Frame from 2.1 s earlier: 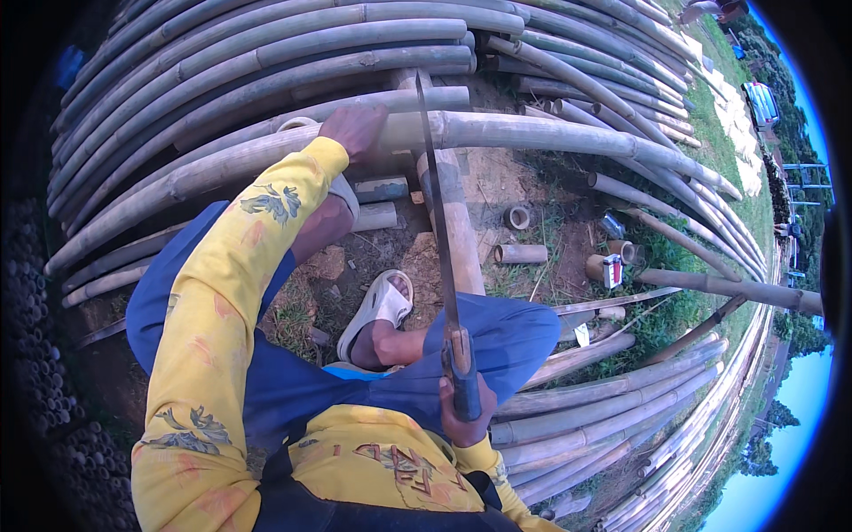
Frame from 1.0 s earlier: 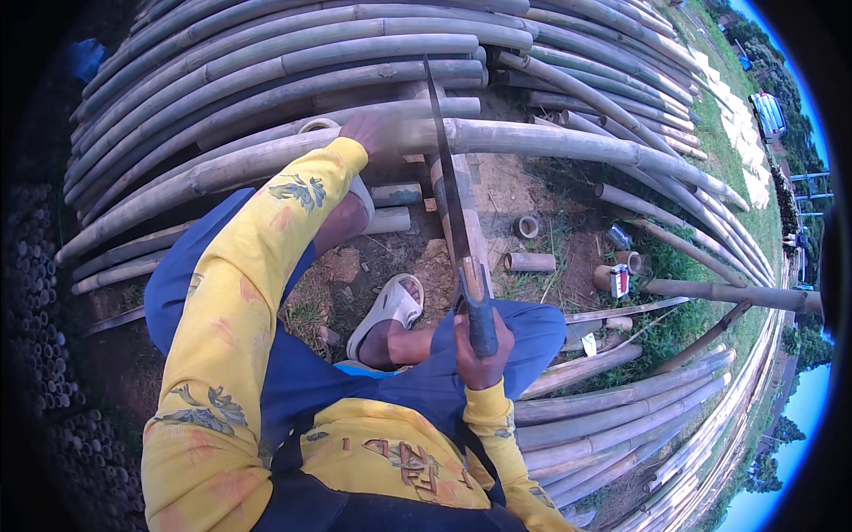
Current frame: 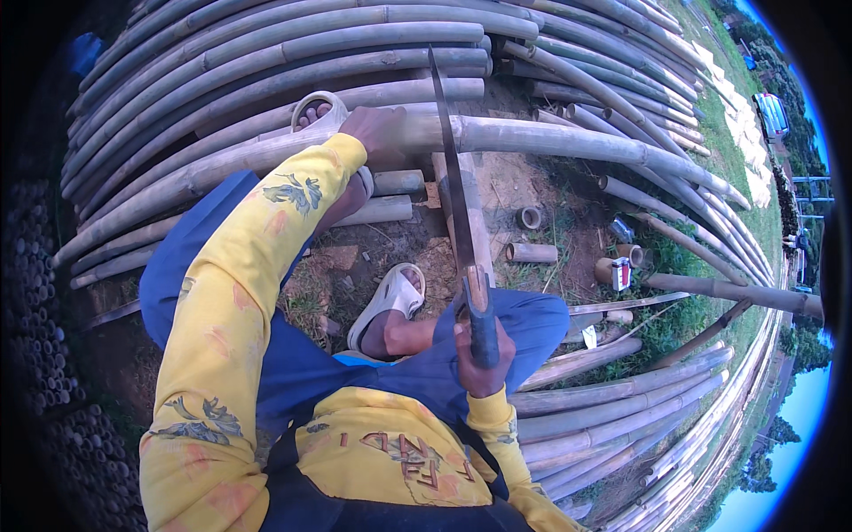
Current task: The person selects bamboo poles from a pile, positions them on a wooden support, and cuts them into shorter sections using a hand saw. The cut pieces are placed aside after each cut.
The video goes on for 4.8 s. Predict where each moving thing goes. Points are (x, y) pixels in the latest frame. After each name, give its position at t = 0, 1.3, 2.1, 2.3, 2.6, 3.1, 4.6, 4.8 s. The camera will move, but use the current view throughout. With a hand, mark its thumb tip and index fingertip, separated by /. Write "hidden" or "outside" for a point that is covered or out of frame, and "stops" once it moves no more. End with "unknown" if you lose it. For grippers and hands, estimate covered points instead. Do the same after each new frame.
hand saw: (459, 219) (472, 222) (458, 193) (457, 225) (453, 162) (453, 200) (460, 168) (456, 166)
right hand: (459, 322)/(468, 316) (478, 334)/(487, 329) (457, 302)/(465, 296) (457, 328)/(465, 316) (451, 281)/(456, 274) (441, 292)/(453, 287) (456, 267)/(464, 260) (448, 270)/(457, 265)

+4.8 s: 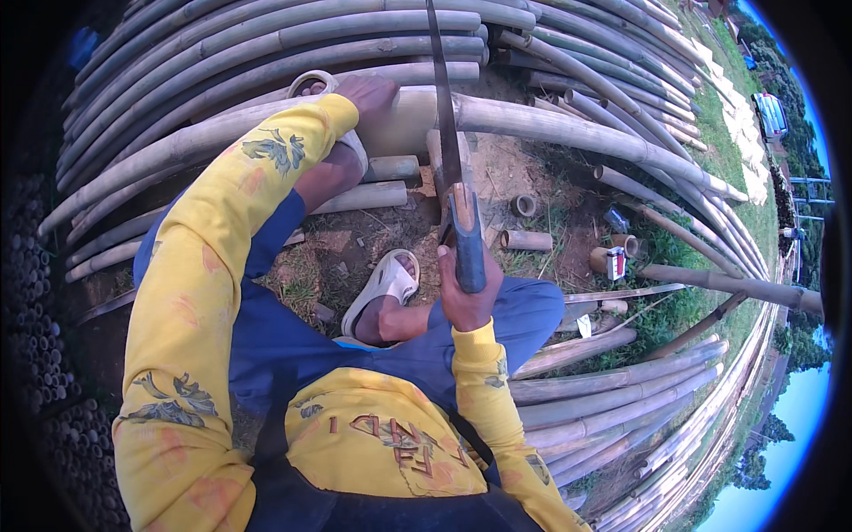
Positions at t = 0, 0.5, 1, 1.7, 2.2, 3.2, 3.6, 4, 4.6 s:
hand saw: (450, 153) (446, 185) (447, 217) (443, 164) (441, 154) (447, 138) (442, 153) (443, 192) (445, 169)
long bamboo pole: (459, 112) (456, 131) (453, 134) (455, 134) (455, 133) (462, 124) stops
left hand: (397, 132)/(384, 99) (397, 147)/(384, 116) (394, 151)/(381, 119) (395, 151)/(382, 121) (403, 152)/(384, 121) (397, 142)/(377, 119) (389, 134)/(380, 99) stops
right hand: (443, 256)/(451, 251) (446, 291)/(454, 286) (446, 314)/(453, 302) (439, 269)/(444, 264) (435, 242)/(440, 240) (441, 239)/(453, 234) (433, 247)/(442, 242) (438, 297)/(444, 287) (439, 280)/(445, 276)

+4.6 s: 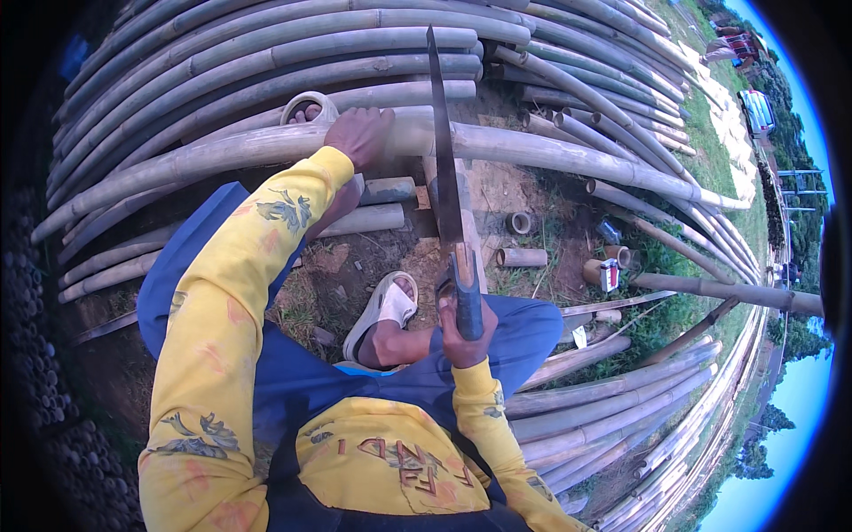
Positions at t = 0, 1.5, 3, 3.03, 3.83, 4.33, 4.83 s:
hand saw: (447, 193) (447, 142) (447, 246) (449, 246) (446, 172) (437, 181) (439, 159)
right hand: (443, 305)/(449, 301) (435, 257)/(440, 249) (434, 343)/(443, 323) (435, 353)/(446, 331) (430, 281)/(439, 266) (428, 293)/(435, 292) (435, 260)/(444, 252)

